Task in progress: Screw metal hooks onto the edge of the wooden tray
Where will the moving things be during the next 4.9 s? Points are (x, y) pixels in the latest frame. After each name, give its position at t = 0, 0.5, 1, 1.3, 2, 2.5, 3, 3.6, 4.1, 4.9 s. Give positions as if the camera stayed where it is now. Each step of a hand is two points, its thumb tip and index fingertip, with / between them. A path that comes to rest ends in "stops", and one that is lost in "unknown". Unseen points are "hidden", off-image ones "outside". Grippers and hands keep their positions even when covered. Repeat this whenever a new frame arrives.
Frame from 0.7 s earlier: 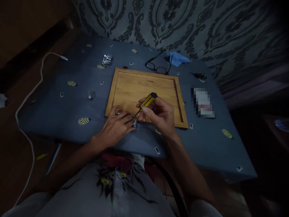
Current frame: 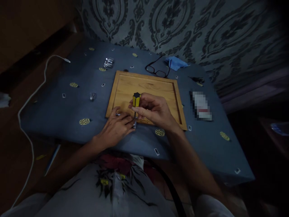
yellow and black screwdriver: (136, 103) (152, 98) (152, 98) (156, 95) (148, 99) (154, 96) (153, 96) (153, 96) (152, 97) (146, 100)
right hand: (130, 109)/(134, 109) (144, 99)/(147, 100) (144, 99)/(147, 101) (149, 96)/(150, 99) (141, 102)/(143, 102) (146, 98)/(149, 102) (146, 99)/(148, 102) (146, 99)/(148, 101) (144, 100)/(147, 102) (138, 106)/(143, 105)

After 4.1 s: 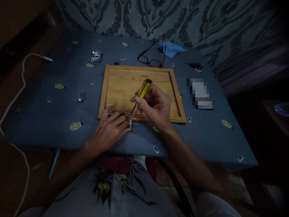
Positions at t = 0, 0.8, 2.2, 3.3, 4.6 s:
yellow and black screwdriver: (143, 92) (137, 97) (134, 103) (138, 95) (131, 106)
right hand: (133, 97)/(138, 98) (127, 106)/(134, 102) (125, 113)/(128, 109) (130, 101)/(130, 101) (121, 116)/(129, 112)

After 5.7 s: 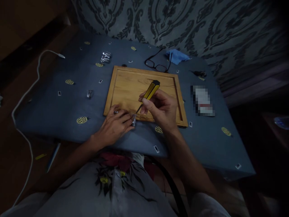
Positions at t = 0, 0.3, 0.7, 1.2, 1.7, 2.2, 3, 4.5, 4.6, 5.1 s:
yellow and black screwdriver: (149, 94) (146, 95) (143, 97) (143, 102) (141, 103) (142, 103) (150, 96) (139, 103) stops
right hand: (138, 100)/(140, 99) (137, 102)/(139, 101) (133, 103)/(137, 102) (135, 110)/(136, 108) (131, 112)/(141, 112) (134, 109)/(133, 108) (138, 101)/(142, 103) (129, 109)/(137, 111) stops

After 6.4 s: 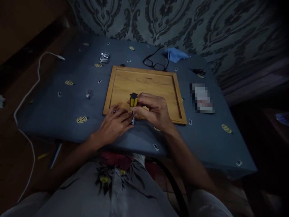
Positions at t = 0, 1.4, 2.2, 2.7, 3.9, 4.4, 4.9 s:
yellow and black screwdriver: (134, 102) (141, 97) (133, 99) (132, 99) (141, 94) (141, 97) (140, 99)
right hand: (128, 108)/(129, 109) (131, 104)/(139, 103) (125, 104)/(134, 106) (128, 105)/(128, 106) (132, 101)/(139, 101) (134, 105)/(133, 98) (133, 108)/(135, 103)

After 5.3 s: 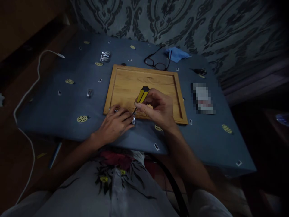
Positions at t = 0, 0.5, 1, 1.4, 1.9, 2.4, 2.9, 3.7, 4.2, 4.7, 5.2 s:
yellow and black screwdriver: (142, 98) (147, 93) (144, 94) (142, 98) (143, 98) (148, 94) (144, 96) (144, 98) (145, 96) (148, 92) (146, 93)
right hand: (132, 105)/(142, 104) (135, 99)/(146, 100) (133, 102)/(142, 101) (135, 106)/(139, 101) (135, 106)/(137, 103) (135, 102)/(145, 101) (133, 103)/(142, 102) (134, 106)/(141, 102) (135, 102)/(145, 101) (138, 97)/(149, 99) (136, 98)/(146, 100)

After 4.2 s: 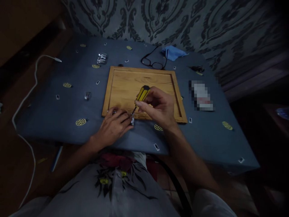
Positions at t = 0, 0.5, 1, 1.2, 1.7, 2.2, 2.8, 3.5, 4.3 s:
right hand: (132, 103)/(142, 102) (134, 98)/(146, 100) (133, 100)/(143, 100) (134, 102)/(136, 98) (130, 108)/(140, 103) (129, 107)/(140, 104) (132, 102)/(146, 103) (132, 100)/(146, 101) (130, 108)/(140, 103)

